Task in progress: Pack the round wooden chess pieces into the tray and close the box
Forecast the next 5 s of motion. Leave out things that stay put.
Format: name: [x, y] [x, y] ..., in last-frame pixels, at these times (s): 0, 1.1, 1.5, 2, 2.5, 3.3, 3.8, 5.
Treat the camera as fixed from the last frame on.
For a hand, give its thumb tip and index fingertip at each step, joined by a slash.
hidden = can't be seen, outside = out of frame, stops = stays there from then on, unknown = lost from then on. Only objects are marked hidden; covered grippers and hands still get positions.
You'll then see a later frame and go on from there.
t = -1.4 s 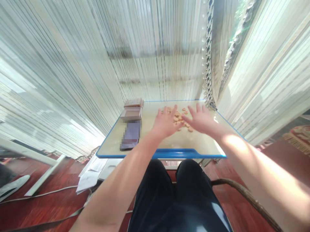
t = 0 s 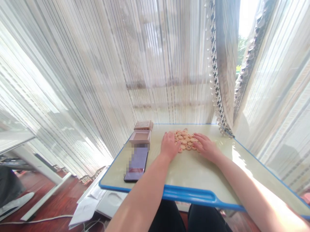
shallow square box tray: [140, 137] [138, 140] [139, 139] [138, 138] [138, 139] [189, 153] [196, 172] [195, 165]
left hand: [179, 140]/[175, 133] [130, 140]/[132, 138] [132, 143]/[133, 140] [132, 143]/[133, 140] [132, 143]/[134, 141] [181, 137]/[178, 136] [183, 151]/[182, 152] [183, 149]/[181, 151]
right hand: [193, 141]/[191, 136] [148, 144]/[148, 140] [148, 145]/[148, 141] [148, 146]/[148, 140] [149, 145]/[148, 139] [203, 163]/[200, 154] [200, 158]/[200, 154] [198, 148]/[199, 148]

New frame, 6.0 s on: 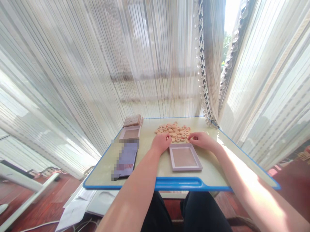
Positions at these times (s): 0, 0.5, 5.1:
right hand: [191, 141]/[189, 141] [191, 140]/[188, 139] [196, 125]/[193, 123]

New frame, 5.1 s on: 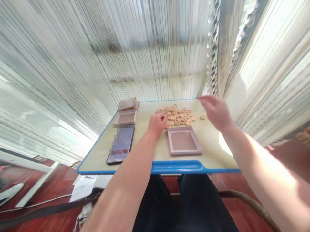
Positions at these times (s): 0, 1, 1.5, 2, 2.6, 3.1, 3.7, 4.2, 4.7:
pile of round wooden chess pieces: [176, 117] [176, 117] [176, 117] [176, 117] [176, 117] [167, 114] [167, 112] [168, 114] [169, 114]
left hand: [165, 118]/[166, 122] [170, 121]/[169, 127] [167, 120]/[167, 125] [166, 121]/[168, 120] [159, 121]/[163, 121] [154, 122]/[157, 117] [157, 123]/[161, 121] [160, 119]/[161, 119] [158, 122]/[162, 120]
right hand: [198, 107]/[195, 105] [189, 123]/[188, 123] [191, 119]/[190, 123] [191, 122]/[189, 123] [188, 117]/[185, 117] [178, 119]/[172, 119] [170, 121]/[167, 121] [176, 118]/[173, 120] [178, 119]/[179, 121]

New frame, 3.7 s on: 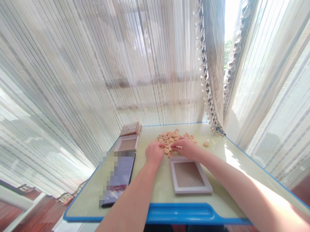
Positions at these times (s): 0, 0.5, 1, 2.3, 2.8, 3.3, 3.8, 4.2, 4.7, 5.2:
pile of round wooden chess pieces: [170, 141] [171, 143] [172, 143] [175, 144] [175, 144] [177, 144] [184, 143] [179, 142] stops
left hand: [159, 150]/[164, 147] [162, 146]/[164, 145] [161, 149]/[165, 146] [165, 146]/[165, 147] [170, 149]/[173, 147] [165, 146]/[168, 142] [184, 137]/[183, 136] [173, 138]/[172, 140] [177, 140]/[178, 138] [174, 138]/[173, 140]
right hand: [174, 149]/[170, 149] [180, 145]/[176, 147] [182, 146]/[183, 148] [186, 141]/[182, 142] [184, 142]/[184, 144] [193, 139]/[190, 138] [197, 131]/[192, 131] [185, 138]/[182, 137] [183, 145]/[179, 144] [187, 143]/[182, 143]

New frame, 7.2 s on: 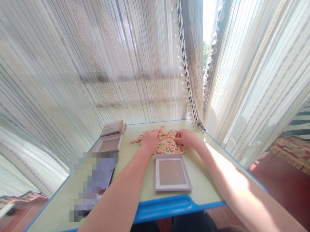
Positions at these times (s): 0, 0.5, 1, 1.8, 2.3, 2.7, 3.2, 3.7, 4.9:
right hand: [175, 138]/[176, 139] [179, 133]/[178, 135] [173, 141]/[176, 140] [173, 141]/[177, 143] [172, 137]/[169, 136] [168, 141]/[168, 143] [166, 144]/[168, 146] [168, 143]/[167, 143] [176, 135]/[175, 130]

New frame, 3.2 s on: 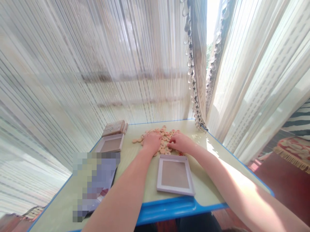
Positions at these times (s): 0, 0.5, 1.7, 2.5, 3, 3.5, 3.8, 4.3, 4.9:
left hand: [161, 137]/[162, 139] [159, 138]/[163, 138] [163, 138]/[161, 142] [154, 143]/[155, 143] [154, 140]/[156, 137] [156, 141]/[158, 141] [157, 145]/[157, 146] [157, 144]/[158, 143] [157, 141]/[160, 142]
right hand: [168, 145]/[170, 146] [170, 143]/[169, 143] [178, 136]/[177, 130] [180, 138]/[180, 138] [183, 139]/[181, 139] [183, 143]/[182, 142] [186, 142]/[179, 139] [190, 144]/[188, 141] [190, 138]/[185, 136]

